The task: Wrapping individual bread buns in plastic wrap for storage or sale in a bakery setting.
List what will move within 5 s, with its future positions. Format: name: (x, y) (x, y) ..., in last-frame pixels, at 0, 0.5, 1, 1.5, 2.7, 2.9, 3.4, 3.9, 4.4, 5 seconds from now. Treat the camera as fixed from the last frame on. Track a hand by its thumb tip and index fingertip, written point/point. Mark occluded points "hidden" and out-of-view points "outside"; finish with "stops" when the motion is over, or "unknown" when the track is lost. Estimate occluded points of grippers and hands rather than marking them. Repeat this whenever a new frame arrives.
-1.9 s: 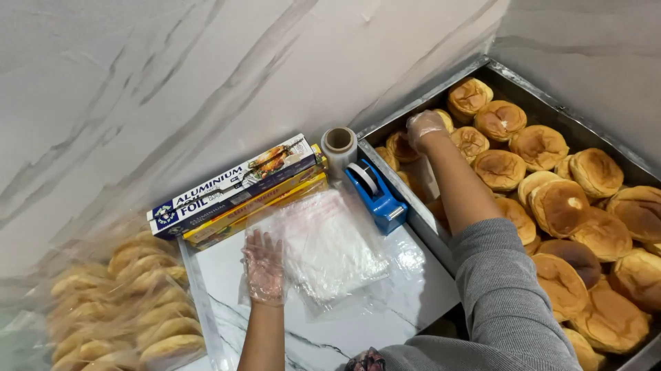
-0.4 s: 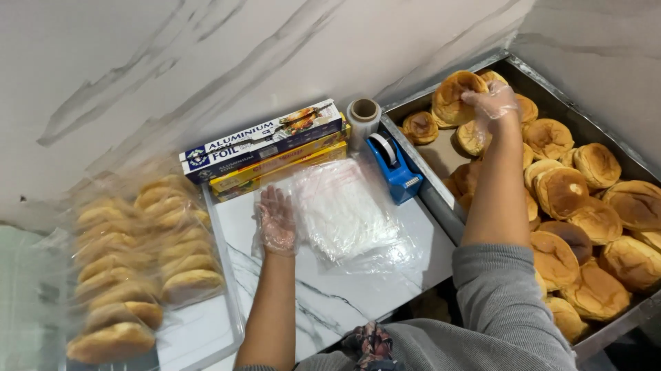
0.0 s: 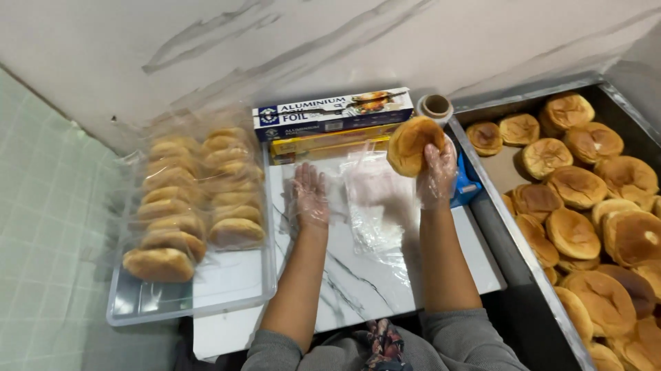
round golden bread bun: (415, 145) (384, 170) (366, 176) (357, 181) (356, 193) (356, 198) (336, 182) (343, 179) (359, 189) (359, 190)
clear plastic bag: (430, 167) (395, 176) (372, 176) (363, 180) (360, 192) (359, 195) (347, 169) (348, 166) (358, 186) (358, 186)
left hand: (290, 179)/(299, 165) (293, 182)/(302, 166) (346, 183)/(324, 154) (361, 194)/(339, 164) (345, 174)/(346, 175) (354, 180)/(351, 178) (313, 166)/(319, 162) (319, 167)/(322, 162) (341, 174)/(342, 173) (327, 171)/(333, 174)
right hand: (430, 140)/(436, 129) (393, 163)/(403, 153) (364, 164)/(365, 152) (372, 178)/(373, 161) (370, 190)/(374, 176) (371, 195)/(373, 180) (386, 171)/(385, 151) (344, 180)/(348, 165) (363, 183)/(363, 167) (382, 160)/(377, 159)

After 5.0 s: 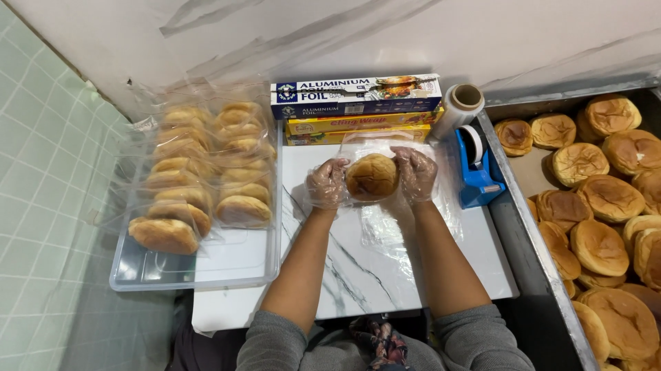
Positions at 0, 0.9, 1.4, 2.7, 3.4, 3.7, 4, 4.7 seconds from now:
round golden bread bun: (372, 177) (360, 180) (351, 172) (370, 172) (365, 166) (375, 182) (375, 178) (394, 157)
clear plastic bag: (372, 173) (363, 175) (356, 165) (370, 167) (366, 154) (373, 174) (372, 174) (398, 143)
left hand: (340, 156)/(346, 159) (317, 156)/(333, 163) (304, 155)/(323, 160) (368, 181)/(357, 163) (350, 158)/(344, 161) (362, 165)/(357, 161) (330, 154)/(335, 160) (334, 152)/(332, 174)
right hand: (400, 147)/(393, 145) (392, 153)/(387, 163) (388, 167)/(389, 166) (386, 185)/(387, 160) (398, 172)/(400, 170) (383, 181)/(385, 161) (384, 176)/(386, 159) (406, 154)/(413, 141)

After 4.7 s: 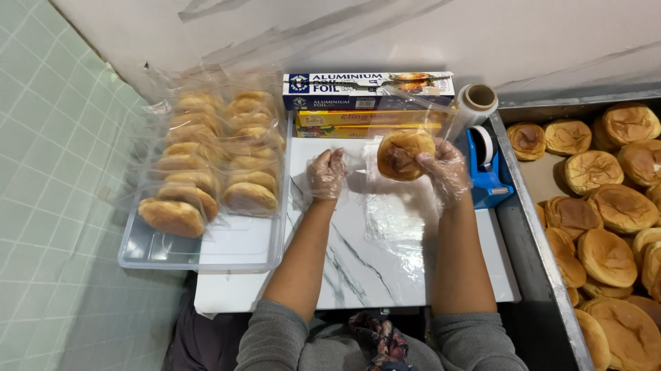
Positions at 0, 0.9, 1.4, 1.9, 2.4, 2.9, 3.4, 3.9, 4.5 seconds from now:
round golden bread bun: (405, 155) (376, 167) (380, 176) (379, 177) (378, 174) (356, 184) (334, 201) (362, 198) (380, 180)
clear plastic bag: (409, 141) (380, 156) (380, 171) (379, 174) (378, 171) (359, 180) (338, 189) (362, 184) (378, 174)
left hand: (345, 146)/(342, 168) (373, 169)/(365, 155) (343, 150)/(350, 161) (341, 144)/(349, 159) (341, 149)/(348, 159) (325, 143)/(330, 147) (340, 154)/(344, 159) (356, 149)/(359, 157) (343, 147)/(349, 151)
right hand: (417, 152)/(425, 140) (414, 167)/(417, 150) (419, 149)/(413, 153) (419, 142)/(411, 152) (418, 142)/(411, 152) (385, 167)/(385, 180) (375, 174)/(378, 156) (394, 154)/(399, 141) (388, 179)/(390, 160)

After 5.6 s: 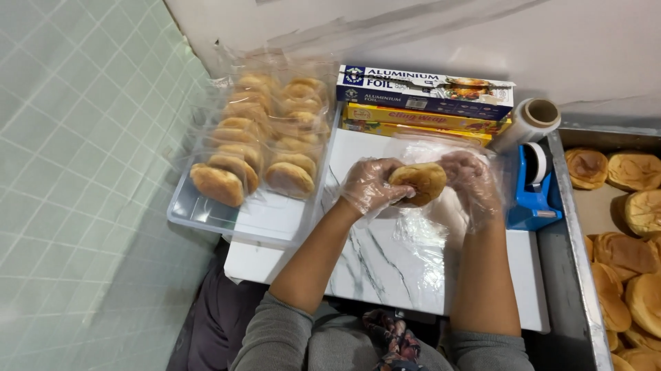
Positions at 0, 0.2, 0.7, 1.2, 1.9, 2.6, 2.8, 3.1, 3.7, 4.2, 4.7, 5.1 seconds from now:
round golden bread bun: (417, 183) (375, 183) (278, 197) (287, 191) (287, 196) (288, 194) stops
clear plastic bag: (419, 174) (377, 175) (279, 190) (287, 185) stops
clear plastic bag: hidden hidden hidden hidden hidden (437, 195) (437, 195) (437, 195) (436, 190) (425, 192) (421, 204) (433, 189)
left hand: (410, 191)/(408, 173) (370, 195)/(364, 163) (278, 209)/(275, 182) (284, 202)/(279, 182) (264, 160)/(263, 155) (292, 227)/(296, 222) (296, 225)/(296, 212) (291, 226)/(289, 219) (426, 170)/(427, 147) (424, 170)/(425, 162) (413, 178)/(420, 167) (419, 173)/(424, 143)
right hand: (449, 162)/(446, 150) (476, 160)/(454, 152) (456, 163)/(439, 157) (445, 165)/(433, 159) (447, 165)/(435, 158) (476, 159)/(473, 154) (483, 159)/(486, 152) (448, 180)/(463, 161) (446, 175)/(456, 168) (421, 181)/(433, 152) (449, 178)/(448, 160) (450, 174)/(456, 159)

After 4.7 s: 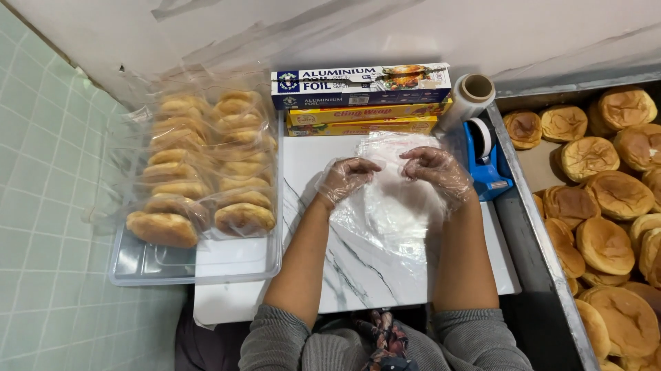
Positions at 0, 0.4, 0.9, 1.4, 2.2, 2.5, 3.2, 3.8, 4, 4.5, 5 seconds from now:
clear plastic bag: (386, 204) (395, 187) (396, 192) (396, 192) (396, 182) (394, 185) (398, 184) (386, 198) (383, 200) (381, 201) (379, 191)
left hand: (373, 178)/(378, 165) (378, 172)/(377, 141) (378, 177)/(379, 169) (377, 173)/(378, 171) (381, 184)/(375, 152) (358, 154)/(365, 158) (356, 152)/(359, 157) (376, 183)/(374, 159) (374, 179)/(371, 156) (380, 178)/(380, 169) (350, 148)/(369, 155)
right hand: (408, 172)/(403, 154) (409, 167)/(411, 151) (393, 179)/(388, 171) (396, 172)/(392, 165) (396, 175)/(399, 152) (407, 162)/(406, 141) (423, 143)/(433, 142) (385, 173)/(386, 174) (389, 168)/(390, 172) (382, 184)/(385, 178) (391, 174)/(394, 168)

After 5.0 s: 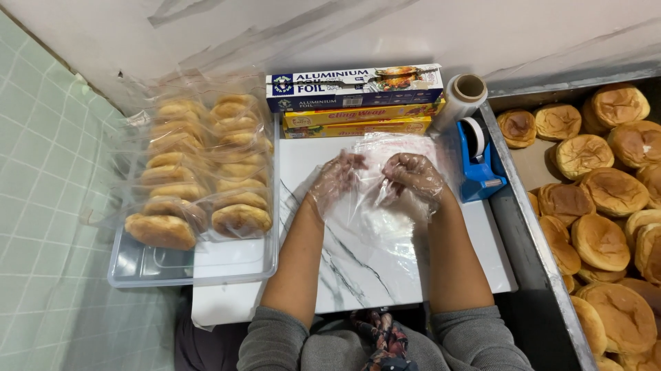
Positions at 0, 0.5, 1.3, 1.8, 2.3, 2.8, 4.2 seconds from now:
clear plastic bag: (374, 191) (381, 156) (388, 150) (390, 158) (398, 162) (402, 168) (397, 168)
left hand: (345, 148)/(364, 156) (342, 147)/(341, 134) (338, 144)/(345, 133) (356, 166)/(349, 139) (361, 162)/(359, 135) (365, 176)/(364, 150) (337, 144)/(367, 139)
right hand: (386, 174)/(388, 168) (407, 146)/(407, 151) (402, 162)/(391, 134) (397, 175)/(392, 132) (411, 155)/(402, 132) (403, 176)/(378, 140) (413, 141)/(370, 137)

